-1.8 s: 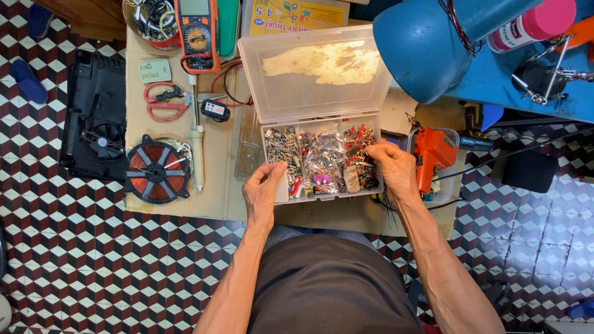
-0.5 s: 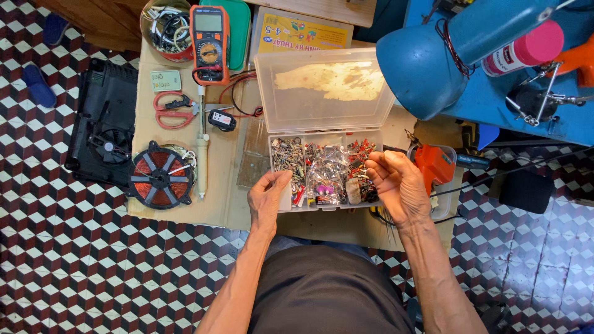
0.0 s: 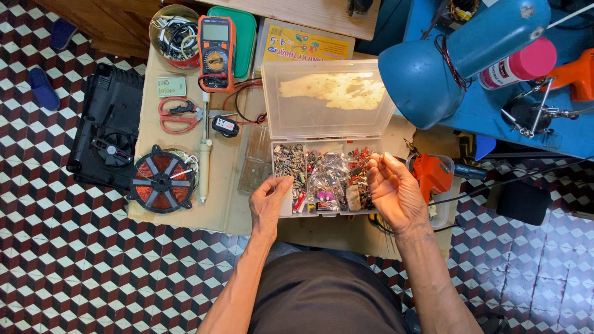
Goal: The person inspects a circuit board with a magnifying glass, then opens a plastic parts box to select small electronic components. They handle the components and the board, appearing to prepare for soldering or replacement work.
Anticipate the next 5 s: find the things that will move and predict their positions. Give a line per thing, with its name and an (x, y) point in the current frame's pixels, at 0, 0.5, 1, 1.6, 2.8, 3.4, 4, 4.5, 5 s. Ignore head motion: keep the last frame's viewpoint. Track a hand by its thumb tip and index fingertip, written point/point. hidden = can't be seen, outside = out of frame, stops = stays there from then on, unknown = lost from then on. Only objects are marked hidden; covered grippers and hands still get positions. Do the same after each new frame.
clear plastic parts box with hinged lid: (327, 150) (327, 150) (326, 151) (326, 151) (329, 151) (340, 148) (197, 185) (214, 158) (206, 149)
tiny electronic component: (380, 155) (381, 154) (383, 150) (380, 150) (393, 167) hidden hidden hidden hidden
left hand: (288, 182)/(288, 181) (289, 181)/(288, 181) (289, 182)/(288, 181) (289, 181)/(288, 180) (290, 181)/(288, 180) (279, 186)/(280, 183) (153, 220)/(156, 218) (166, 184)/(171, 184) (175, 168)/(176, 168)
right hand: (389, 159)/(385, 157) (391, 157)/(387, 155) (393, 155)/(390, 149) (389, 154)/(386, 146) (402, 166)/(408, 155) (395, 167)/(404, 155) (255, 183)/(256, 171) (261, 161)/(265, 153) (267, 161)/(268, 154)

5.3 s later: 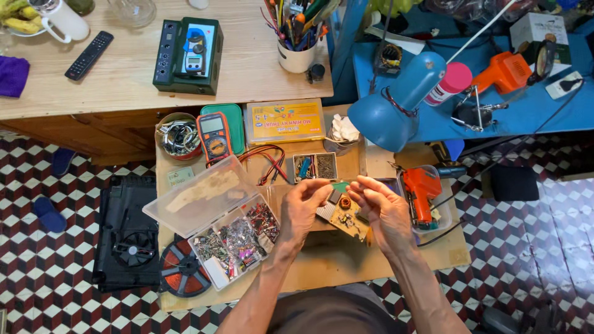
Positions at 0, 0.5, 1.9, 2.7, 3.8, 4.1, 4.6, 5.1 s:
tiny electronic component: (351, 183) (379, 167) (379, 169) (379, 169) (364, 187) (364, 196) (369, 188) (369, 188)
left hand: (325, 190)/(325, 187) (379, 161)/(370, 159) (374, 169)/(375, 169) (372, 169)/(376, 170) (356, 192)/(361, 189) (357, 201)/(362, 200) (360, 194)/(368, 190) (360, 194)/(367, 189)
right hand: (369, 192)/(361, 180) (384, 168)/(376, 164) (386, 169)/(380, 172) (384, 169)/(387, 173) (372, 191)/(366, 187) (369, 199)/(366, 199) (375, 189)/(372, 189) (376, 189)/(373, 189)

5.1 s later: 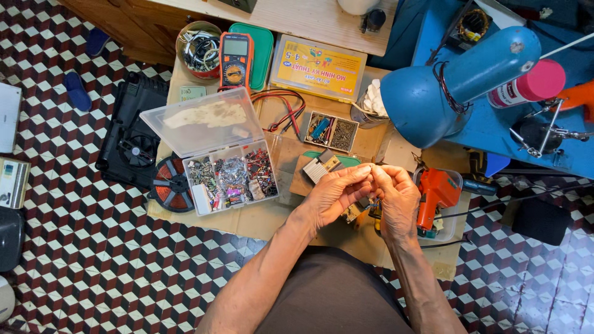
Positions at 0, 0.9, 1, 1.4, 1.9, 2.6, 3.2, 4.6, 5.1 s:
tiny electronic component: (372, 166) (372, 165) (371, 166) (368, 169) (351, 163) (361, 173) (374, 170) (376, 178) (375, 181)
left hand: (359, 170)/(370, 167) (359, 167)/(368, 166) (363, 169)/(369, 166) (362, 170)/(366, 166) (340, 163)/(343, 161) (356, 176)/(357, 165) (371, 177)/(370, 163) (374, 186)/(371, 176) (374, 183)/(376, 184)
right hand: (379, 170)/(377, 169) (382, 172)/(375, 169) (385, 172)/(374, 168) (382, 173)/(364, 168) (387, 174)/(372, 166) (475, 117)/(471, 118) (457, 148)/(449, 142) (385, 170)/(378, 169) (383, 174)/(375, 174)

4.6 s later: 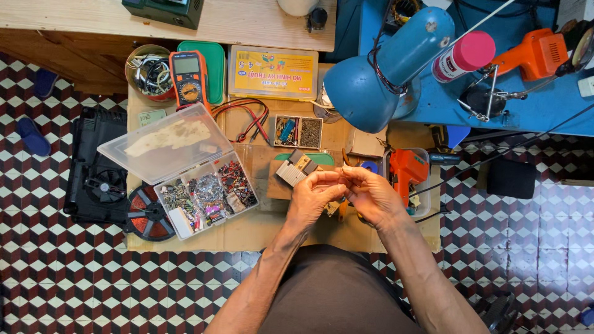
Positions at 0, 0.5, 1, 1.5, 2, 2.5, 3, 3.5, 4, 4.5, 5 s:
tiny electronic component: (343, 177) (342, 180) (348, 175) (358, 176) (327, 174) (334, 166) (342, 156) (341, 153) (349, 150) stops
magnifying glass on black stand with clips: (490, 96) (490, 96) (490, 96) (490, 96) (510, 95) (582, 131) (368, 196) (350, 184) stops
left hand: (341, 186)/(338, 176) (341, 182)/(344, 183) (346, 180)/(349, 180) (349, 177)/(351, 179) (320, 174)/(323, 173) (325, 165)/(327, 164) (335, 159)/(337, 156) (336, 163)/(338, 155) (342, 159)/(343, 150) stops
right hand: (350, 168)/(344, 169) (348, 173)/(341, 174) (356, 174)/(349, 172) (388, 160)/(380, 159) (537, 77)/(536, 73) (573, 117)/(573, 118) (366, 200)/(365, 191) (343, 191)/(340, 182) stops

